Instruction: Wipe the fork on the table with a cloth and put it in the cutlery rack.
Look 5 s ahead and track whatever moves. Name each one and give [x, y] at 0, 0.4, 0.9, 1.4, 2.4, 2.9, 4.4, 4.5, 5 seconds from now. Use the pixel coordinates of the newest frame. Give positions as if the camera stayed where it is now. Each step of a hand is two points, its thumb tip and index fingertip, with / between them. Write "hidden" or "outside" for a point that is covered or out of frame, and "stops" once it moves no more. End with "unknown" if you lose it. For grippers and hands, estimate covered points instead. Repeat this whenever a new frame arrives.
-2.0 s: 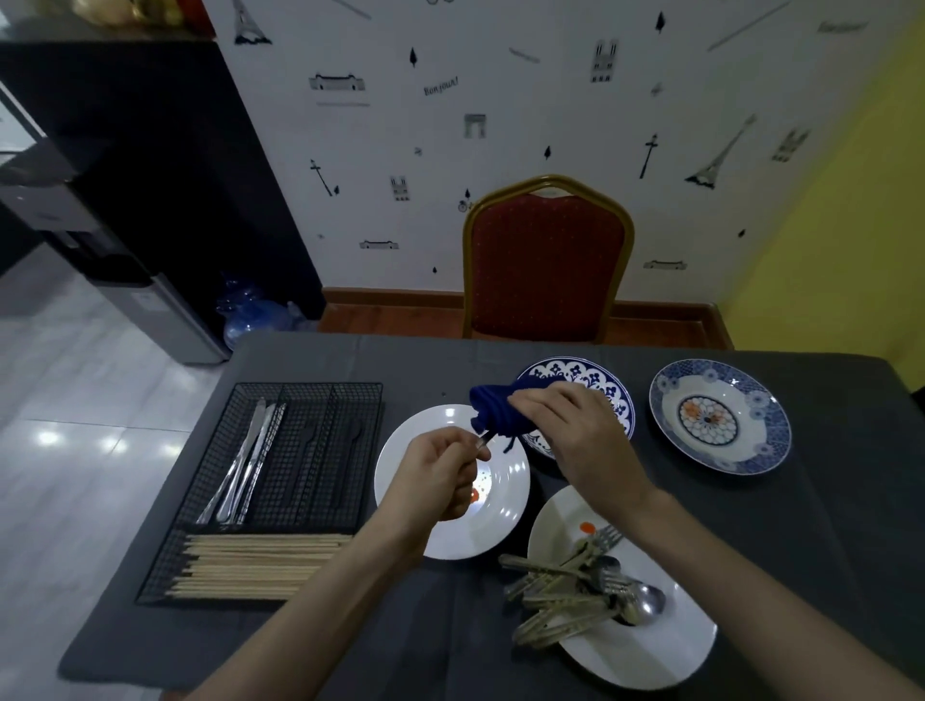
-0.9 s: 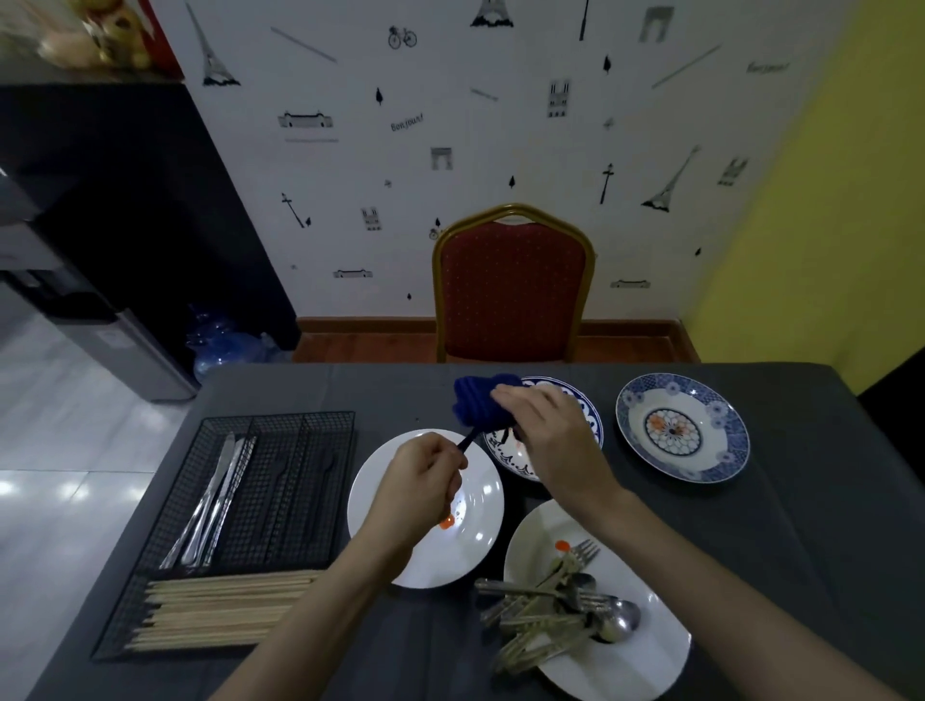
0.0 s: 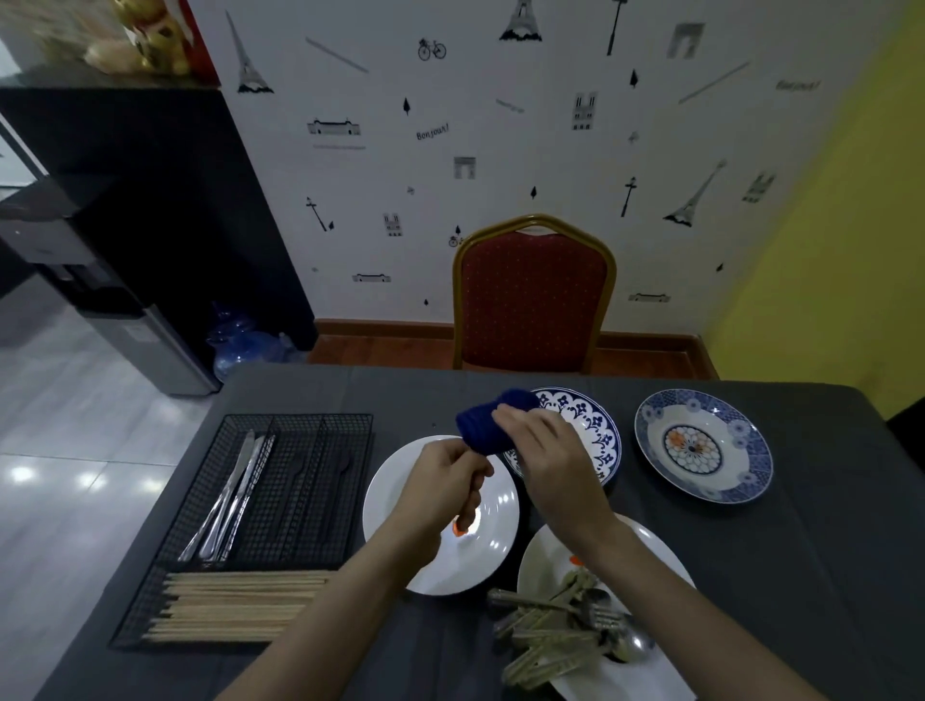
dark blue cloth: [491, 421] [499, 392] [495, 401] [417, 439] [481, 470] [638, 526] [528, 434] [523, 435] [522, 415]
metal fork: [483, 442] [480, 438] [465, 441] [264, 458] [289, 457] [289, 485] stops
metal fork: [556, 606] [556, 606] [556, 606] hidden hidden hidden [512, 477] [512, 475] [511, 462]
left hand: [475, 465]/[487, 477] [470, 450]/[483, 469] [461, 453]/[475, 471] [261, 507]/[287, 507] [338, 477]/[344, 467] [541, 553]/[537, 550] [502, 481]/[517, 496] [504, 480]/[514, 496] [496, 470]/[514, 489]
right hand: [523, 449]/[505, 409] [530, 422]/[510, 386] [526, 431]/[509, 395] [439, 432]/[424, 413] [505, 472]/[491, 443] [667, 538]/[654, 500] [562, 466]/[539, 420] [556, 468]/[531, 428] [565, 440]/[536, 408]

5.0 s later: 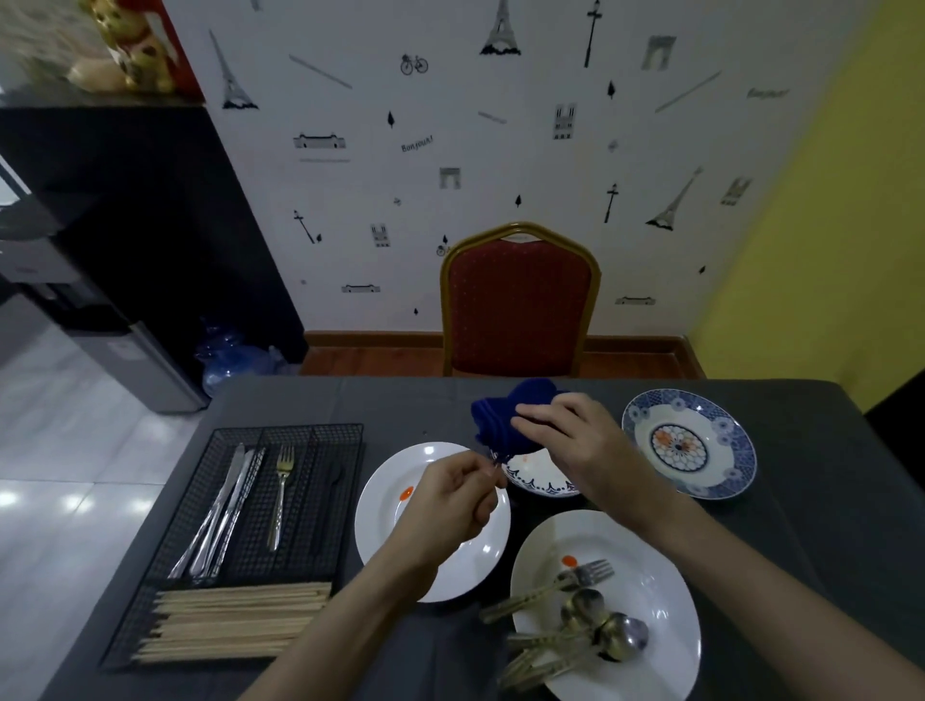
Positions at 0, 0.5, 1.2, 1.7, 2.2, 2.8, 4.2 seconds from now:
dark blue cloth: [509, 418] [571, 403] [507, 407] [487, 416] [576, 387] [502, 411] [422, 449]
metal fork: [496, 463] [458, 457] hidden hidden [473, 456] hidden [266, 491]
left hand: [484, 473]/[501, 491] [443, 463]/[467, 478] [493, 456]/[498, 466] [474, 466]/[484, 477] [452, 471]/[483, 485] [479, 449]/[497, 464] [260, 509]/[275, 517]
right hand: [551, 441]/[521, 411] [599, 398]/[591, 373] [536, 443]/[513, 401] [524, 440]/[499, 399] [603, 381]/[590, 356] [532, 432]/[515, 394] [450, 444]/[431, 417]

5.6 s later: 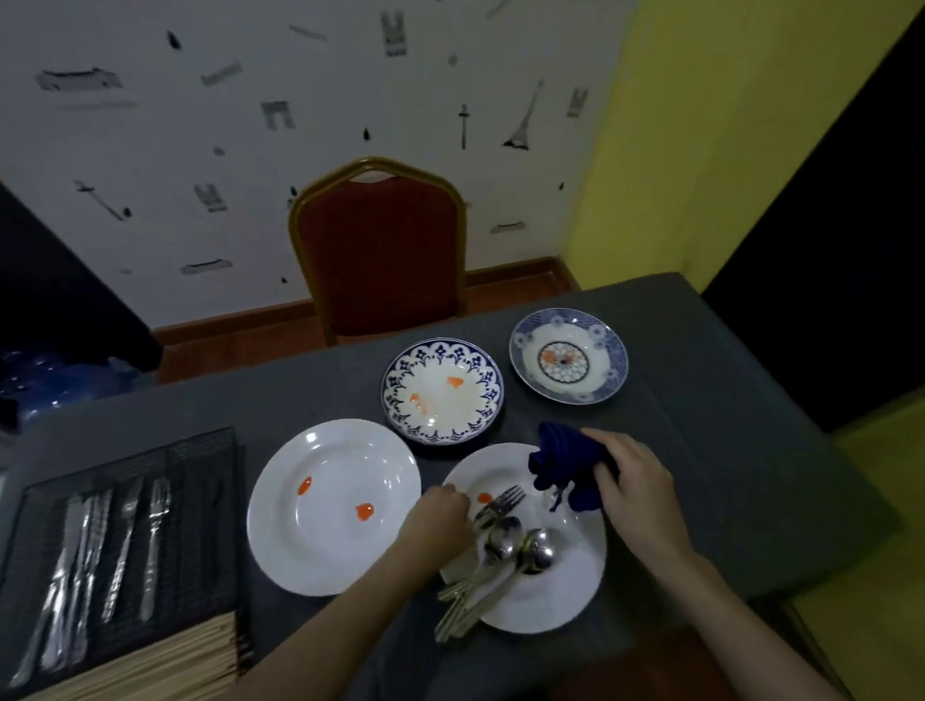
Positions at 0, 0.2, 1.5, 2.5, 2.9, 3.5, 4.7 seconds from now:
dark blue cloth: [569, 463] [586, 468] [429, 399] [452, 377] [483, 353] [421, 380] [482, 334]
metal fork: [478, 520] [481, 525] hidden [398, 427] [383, 429] hidden [377, 375]
left hand: [466, 515]/[456, 517] [466, 516]/[460, 518] [416, 434]/[435, 443] [375, 440]/[402, 448] [362, 451]/[383, 466] [394, 429]/[416, 440] [354, 397]/[385, 407]
right hand: [602, 465]/[583, 431] [622, 471]/[604, 436] [463, 415]/[448, 384] [503, 388]/[474, 352] [509, 342]/[505, 326] [464, 402]/[434, 372] [508, 321]/[503, 300]

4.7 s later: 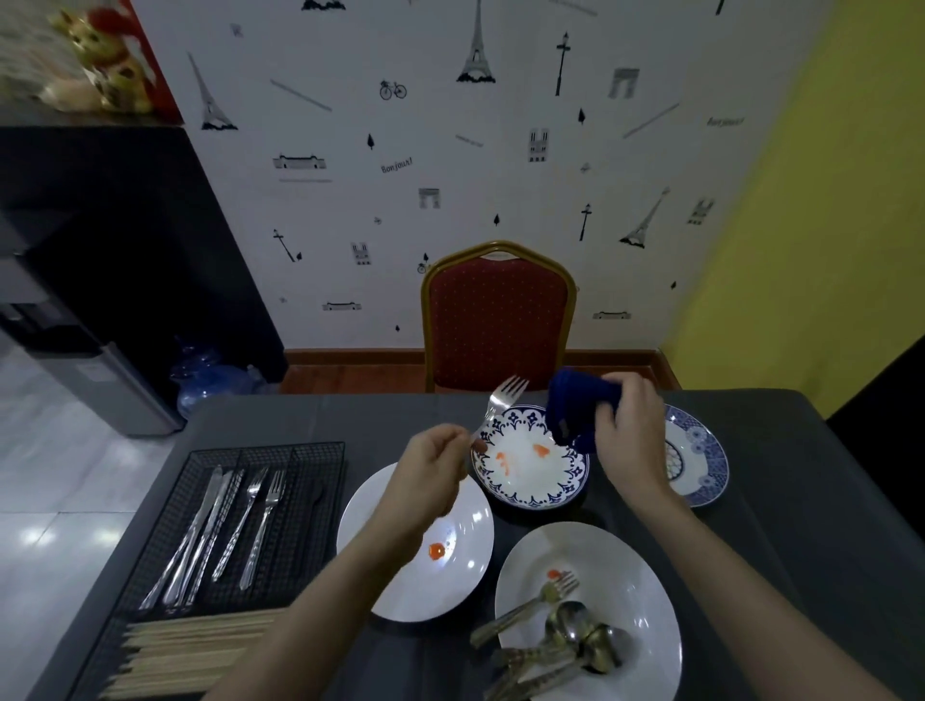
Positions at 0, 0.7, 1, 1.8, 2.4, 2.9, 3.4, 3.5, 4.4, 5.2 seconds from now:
dark blue cloth: [578, 406] [505, 413] [532, 410] [417, 439] [433, 463] [595, 523] [671, 562] [668, 546] [503, 461] [537, 474]
metal fork: [484, 421] [474, 440] [477, 443] [239, 526] [260, 507] [248, 527] stops
metal fork: [526, 607] [526, 607] [526, 607] [526, 607] [526, 607] [526, 606] [530, 579] [529, 566] [480, 492] [421, 426]
left hand: [462, 435]/[486, 450] [471, 446]/[475, 464] [459, 454]/[472, 472] [231, 544]/[241, 554] [277, 518]/[278, 522] [512, 574]/[504, 578] [526, 575]/[522, 583] [529, 566]/[527, 575] [473, 502]/[482, 512] [416, 446]/[434, 457]
right hand: [605, 399]/[604, 380] [532, 450]/[525, 410] [560, 425]/[555, 403] [438, 437]/[432, 420] [455, 461]/[445, 441] [619, 523]/[611, 497] [699, 567]/[690, 538] [696, 549]/[689, 521] [537, 488]/[514, 447] [564, 465]/[549, 448]

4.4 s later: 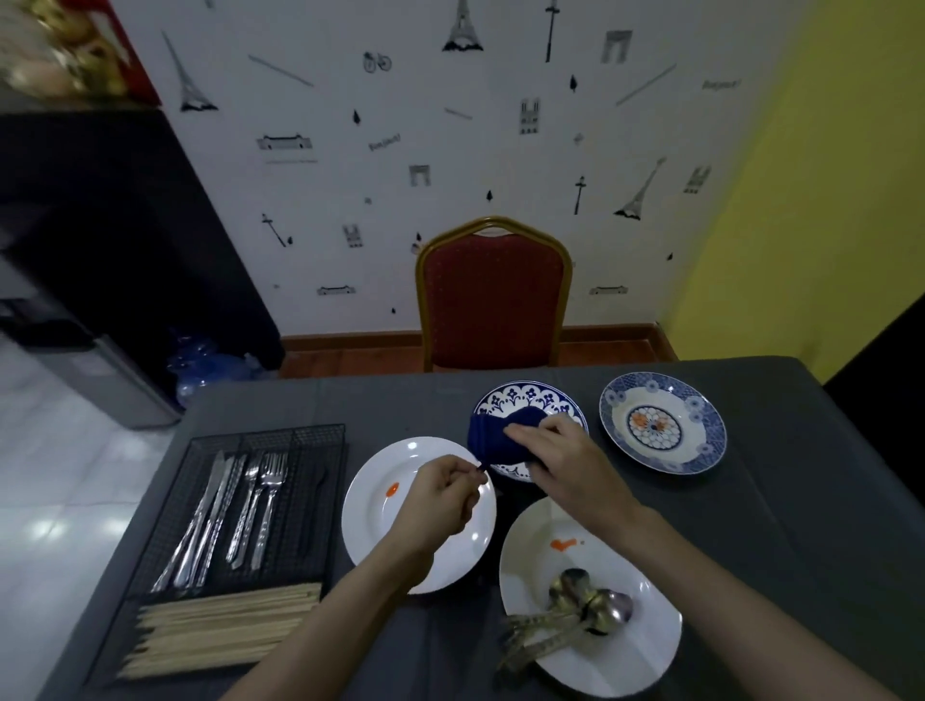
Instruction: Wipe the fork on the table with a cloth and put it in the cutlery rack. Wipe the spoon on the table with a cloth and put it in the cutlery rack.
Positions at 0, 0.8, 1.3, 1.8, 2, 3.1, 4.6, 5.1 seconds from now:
dark blue cloth: [502, 437] [536, 448] [504, 409] [484, 407] [478, 415] [451, 449] [635, 519] [641, 503]
metal fork: [480, 467] [419, 404] [471, 454] [466, 443] [437, 446] [293, 461] [261, 508] [261, 508]
metal spoon: [546, 617] [546, 617] [546, 617] [546, 617] [546, 617] [546, 617] [542, 607] [536, 540]
left hand: [473, 477]/[483, 486] [414, 424]/[432, 434] [466, 467]/[477, 478] [458, 456]/[475, 464] [461, 457]/[478, 464] [289, 483]/[303, 492] [546, 602]/[532, 590] [521, 538]/[524, 554]
right hand: [536, 462]/[512, 422] [563, 438]/[547, 422] [518, 419]/[510, 393] [519, 431]/[505, 393] [509, 443]/[485, 410] [474, 442]/[458, 419] [660, 522]/[650, 490] [666, 505]/[658, 472]

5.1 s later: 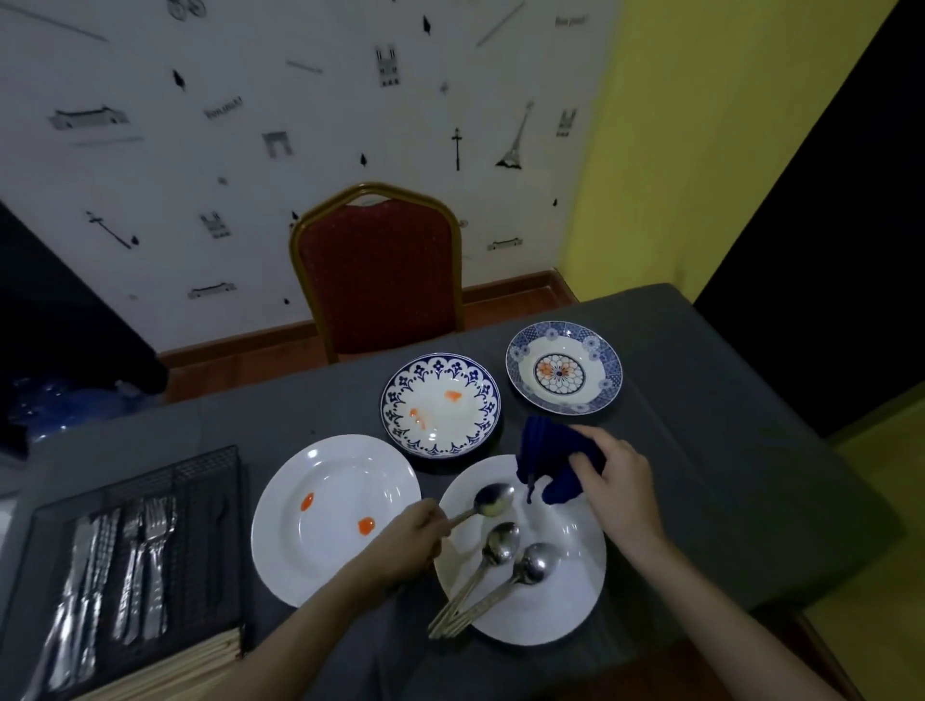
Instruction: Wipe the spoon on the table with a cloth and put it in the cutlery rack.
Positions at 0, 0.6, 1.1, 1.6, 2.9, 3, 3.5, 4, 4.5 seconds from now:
dark blue cloth: [554, 455] [437, 411] [384, 425] [399, 427] [474, 361] [442, 360] [401, 389] [382, 418] [402, 404]
metal spoon: [461, 517] [412, 462] [394, 462] [376, 462] [370, 437] [385, 439] [380, 438] [313, 455] [250, 471]
left hand: [447, 519]/[452, 534] [399, 469]/[423, 483] [367, 463]/[395, 469] [366, 469]/[396, 476] [362, 450]/[380, 465] [374, 455]/[391, 468] [369, 448]/[382, 462] [360, 465]/[377, 473] [241, 496]/[260, 507]
right hand: [576, 452]/[564, 422] [472, 424]/[447, 393] [421, 438]/[396, 409] [437, 436]/[412, 409] [498, 348]/[497, 333] [462, 356]/[457, 332] [441, 405]/[416, 373] [420, 439]/[391, 411] [427, 396]/[410, 379]

